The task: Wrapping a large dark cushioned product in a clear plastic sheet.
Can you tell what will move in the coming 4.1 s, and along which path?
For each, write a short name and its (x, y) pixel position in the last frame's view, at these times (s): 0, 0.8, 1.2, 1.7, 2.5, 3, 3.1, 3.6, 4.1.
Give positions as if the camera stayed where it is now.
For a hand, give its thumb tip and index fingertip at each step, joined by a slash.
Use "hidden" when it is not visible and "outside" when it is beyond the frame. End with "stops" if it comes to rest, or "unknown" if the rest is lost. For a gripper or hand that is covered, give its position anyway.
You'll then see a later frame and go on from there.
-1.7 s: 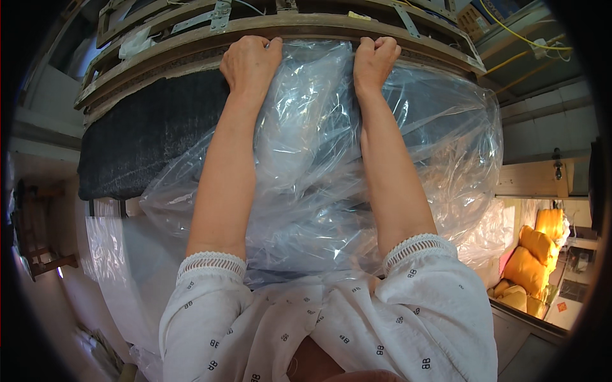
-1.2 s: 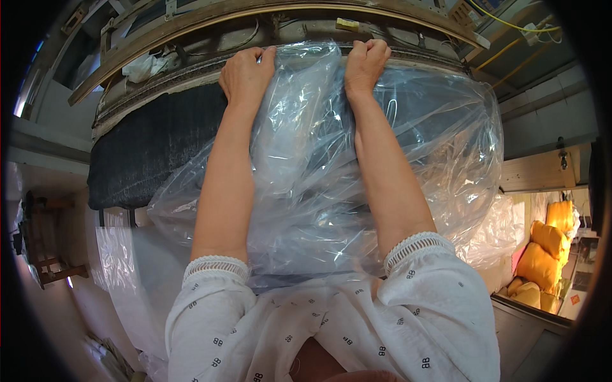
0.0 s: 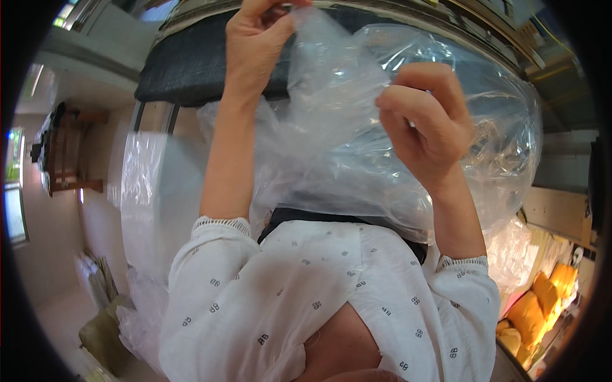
large clear plastic sheet: (368, 134) (348, 158) (350, 178) (376, 193) (396, 197) (400, 186) (405, 185) (448, 152) (380, 127)
left hand: (298, 22)/(300, 4) (157, 47)/(158, 39) (323, 120)/(325, 106) (342, 148)/(343, 142) (335, 139)/(335, 136) (71, 125)/(71, 123) (71, 115)/(73, 112) (145, 75)/(139, 72) (116, 101)/(118, 106)
right hand: (382, 103)/(384, 93) (470, 119)/(472, 104) (445, 198)/(451, 191) (431, 150)/(435, 145) (465, 161)/(454, 140) (458, 222)/(457, 221) (466, 237)/(466, 237) unknown

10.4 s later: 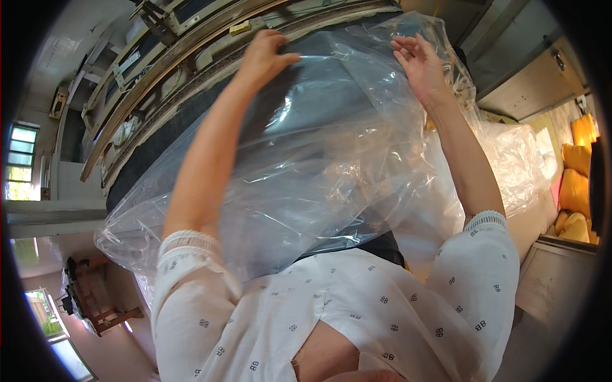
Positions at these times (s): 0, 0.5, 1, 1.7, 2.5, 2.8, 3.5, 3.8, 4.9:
large clear plastic sheet: (296, 162) (306, 162) (297, 172) (298, 161) (295, 180) (310, 168) (277, 177) (247, 210) (278, 180)
left hand: (293, 55)/(284, 39) (145, 213)/(148, 213) (121, 202)/(122, 201) (123, 213)/(125, 212) (115, 202)/(118, 202) (115, 203)/(118, 203) (127, 179)/(125, 180) (120, 179)/(120, 180) (128, 176)/(128, 178)
right hand: (419, 37)/(406, 41) (391, 65)/(403, 44) (430, 70)/(428, 61) (431, 26)/(430, 34) (426, 128)/(415, 120) (477, 65)/(481, 61) (421, 32)/(433, 24) (355, 221)/(341, 210) (438, 88)/(438, 97)

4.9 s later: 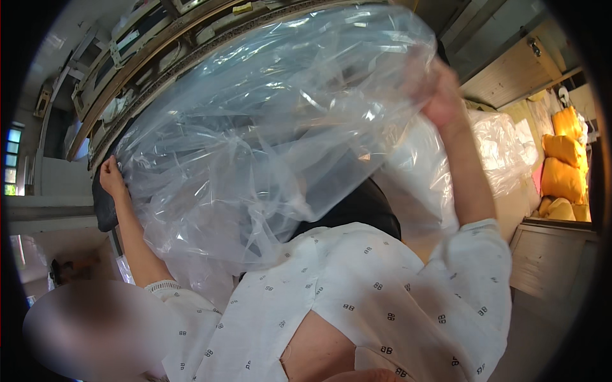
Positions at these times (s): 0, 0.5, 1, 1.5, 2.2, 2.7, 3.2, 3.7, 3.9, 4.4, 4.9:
large clear plastic sheet: (273, 143) (280, 140) (285, 138) (279, 138) (263, 167) (270, 169) (248, 150) (248, 138) (246, 134) (249, 134) (244, 131)
left hand: (112, 157)/(112, 160) (108, 156)/(108, 160) (113, 172)/(114, 174) (113, 178)/(113, 178) (84, 262)/(83, 262) (110, 287)/(110, 284) (76, 203)/(76, 201) (91, 156)/(92, 156) (96, 145)/(97, 147) (85, 173)/(88, 171) (91, 168)/(93, 170)
right hand: (422, 54)/(422, 60) (423, 71)/(386, 78) (423, 109)/(438, 117) (368, 30)/(382, 33) (324, 35)/(328, 27) (325, 21)/(338, 13) outside outside outside outside outside

